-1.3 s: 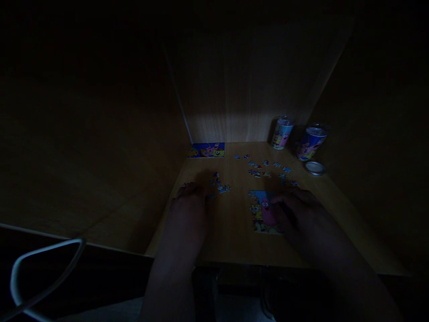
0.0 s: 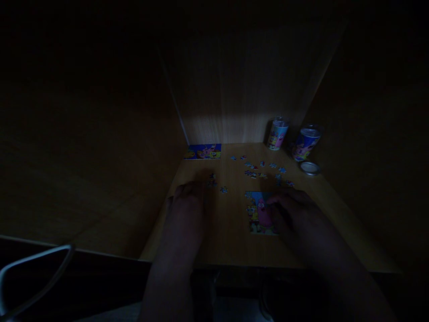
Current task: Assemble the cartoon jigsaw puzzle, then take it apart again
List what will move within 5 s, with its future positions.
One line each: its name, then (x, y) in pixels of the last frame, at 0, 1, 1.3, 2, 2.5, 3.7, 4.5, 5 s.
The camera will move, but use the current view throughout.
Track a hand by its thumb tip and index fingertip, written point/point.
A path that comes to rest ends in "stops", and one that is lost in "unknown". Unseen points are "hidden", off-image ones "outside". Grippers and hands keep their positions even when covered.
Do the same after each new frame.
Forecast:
blue patterned jigsaw piece: hidden (222, 199) (223, 198) (224, 193) (226, 190) stops
left hand: (192, 202)/(205, 187) (212, 199)/(221, 195) (224, 199)/(232, 194) (244, 208)/(254, 206) (270, 223)/(279, 226) (258, 211)/(270, 214) stops
right hand: (273, 207)/(267, 207) (274, 208)/(267, 207) (273, 207)/(267, 207) (287, 199)/(279, 191) (308, 191)/(303, 190) (297, 198)/(287, 184) (295, 195)/(288, 188) (283, 198)/(279, 181)

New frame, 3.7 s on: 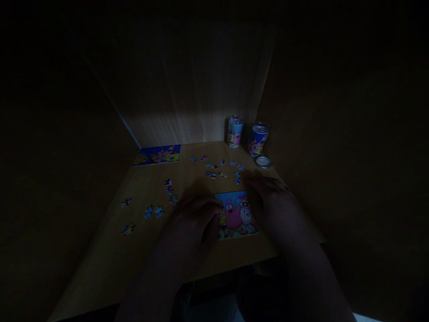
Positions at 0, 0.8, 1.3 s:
right hand: (253, 194)/(244, 182) (251, 192)/(245, 187) (240, 198)/(237, 181)

